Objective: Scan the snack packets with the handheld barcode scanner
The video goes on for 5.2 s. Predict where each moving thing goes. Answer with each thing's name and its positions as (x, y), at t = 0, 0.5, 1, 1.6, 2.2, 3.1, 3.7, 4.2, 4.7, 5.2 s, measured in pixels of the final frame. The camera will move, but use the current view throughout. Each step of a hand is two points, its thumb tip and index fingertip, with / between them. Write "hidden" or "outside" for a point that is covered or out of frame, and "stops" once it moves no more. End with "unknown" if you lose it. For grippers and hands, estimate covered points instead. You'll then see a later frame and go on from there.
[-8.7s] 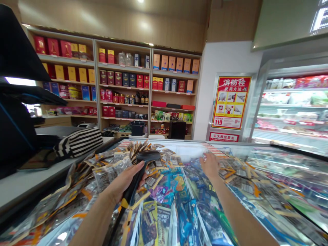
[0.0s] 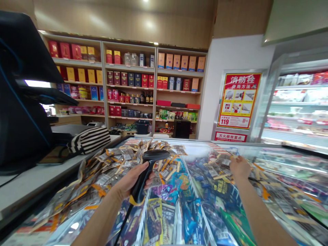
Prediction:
black and yellow barcode scanner: (147, 170) (145, 169) (149, 172) (154, 176) (143, 172) (105, 188) (124, 191) (123, 193) (102, 195) (92, 210)
clear snack packet with orange edges: hidden (174, 165) (194, 161) (196, 159) hidden hidden hidden hidden hidden hidden
clear snack packet with orange edges: hidden hidden hidden hidden hidden (162, 159) (177, 160) (191, 159) (213, 161) hidden
left hand: (149, 164)/(157, 167) (145, 162)/(154, 166) (149, 165)/(157, 169) (156, 172)/(159, 179) (146, 166)/(150, 171) (107, 182)/(114, 188) (128, 187)/(132, 194) (125, 186)/(129, 193) (108, 186)/(112, 195) (99, 198)/(107, 206)
right hand: (233, 157)/(235, 157) (176, 165)/(177, 167) (201, 161)/(200, 160) (205, 159)/(204, 158) unknown

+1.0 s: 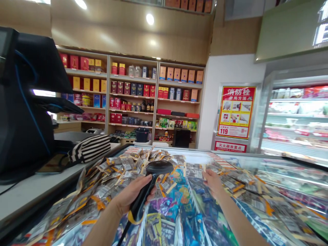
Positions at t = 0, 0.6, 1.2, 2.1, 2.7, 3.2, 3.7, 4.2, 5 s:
black and yellow barcode scanner: (151, 182) (156, 186) (146, 182) (108, 199) (128, 202) (127, 204) (106, 206) (96, 223) (122, 216)
clear snack packet with orange edges: hidden hidden hidden (163, 168) (178, 170) (192, 170) (215, 172) hidden hidden
clear snack packet with orange edges: hidden hidden hidden hidden hidden hidden hidden (168, 185) (186, 170)
left hand: (152, 175)/(159, 180) (158, 183)/(161, 190) (149, 176)/(152, 182) (111, 192)/(117, 199) (132, 198)/(135, 205) (129, 197)/(132, 205) (112, 196)/(114, 207) (104, 209)/(110, 218) (125, 206)/(128, 220)

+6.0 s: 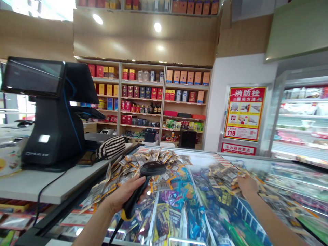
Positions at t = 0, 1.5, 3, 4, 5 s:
black and yellow barcode scanner: (143, 183) (118, 199) (134, 195) (144, 190) (138, 183)
clear snack packet with orange edges: hidden hidden (185, 195) (190, 171) (228, 176)
left hand: (146, 178)/(146, 186) (119, 192)/(122, 199) (135, 186)/(139, 195) (144, 185)/(149, 192) (140, 178)/(143, 185)

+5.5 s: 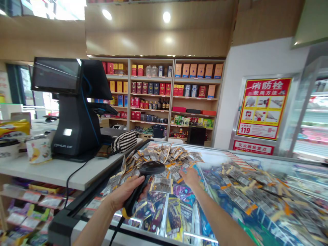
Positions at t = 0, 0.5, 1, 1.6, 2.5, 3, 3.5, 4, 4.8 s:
black and yellow barcode scanner: (143, 182) (154, 178) (166, 178) (163, 175) (143, 178) (152, 179) (159, 182) (167, 188) (164, 182)
clear snack packet with orange edges: (178, 176) (187, 170) (201, 165) (232, 170) hidden hidden hidden hidden hidden
clear snack packet with orange edges: (161, 186) (161, 186) hidden hidden (160, 184) (191, 187) (201, 167) (203, 164) (215, 164)
left hand: (145, 177)/(146, 187) (155, 173)/(158, 179) (168, 171)/(171, 178) (165, 170)/(168, 176) (145, 172)/(148, 180) (153, 173)/(157, 181) (162, 176)/(164, 185) (169, 182)/(170, 187) (166, 175)/(172, 179)
right hand: (181, 171)/(185, 171) (191, 169)/(192, 168) (204, 166)/(205, 166) (234, 170)/(236, 170) (160, 185)/(164, 177) (191, 180)/(197, 180) (206, 166)/(207, 167) (208, 163)/(209, 165) (216, 163)/(216, 164)

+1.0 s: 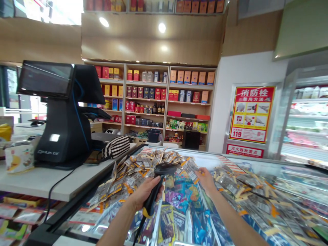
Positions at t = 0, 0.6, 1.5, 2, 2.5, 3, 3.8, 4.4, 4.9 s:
black and yellow barcode scanner: (157, 184) (155, 181) (133, 185) (142, 186) (150, 189) (157, 194) (155, 189) (188, 186) (201, 181)
clear snack packet with orange edges: (191, 170) (222, 174) hidden hidden hidden hidden hidden hidden hidden
clear snack packet with orange edges: hidden hidden (150, 191) (182, 193) (192, 172) (194, 169) (206, 169) hidden hidden
left hand: (160, 177)/(163, 185) (156, 176)/(160, 182) (136, 179)/(139, 187) (144, 180)/(148, 188) (153, 182)/(155, 192) (160, 188)/(161, 194) (157, 181)/(163, 185) (194, 198)/(189, 173) unknown
right hand: (197, 171)/(197, 171) (226, 174)/(228, 174) (152, 192)/(156, 183) (184, 186)/(190, 185) (199, 170)/(200, 172) (200, 168)/(201, 169) (208, 168)/(209, 168) (187, 178)/(180, 178) (201, 175)/(195, 172)

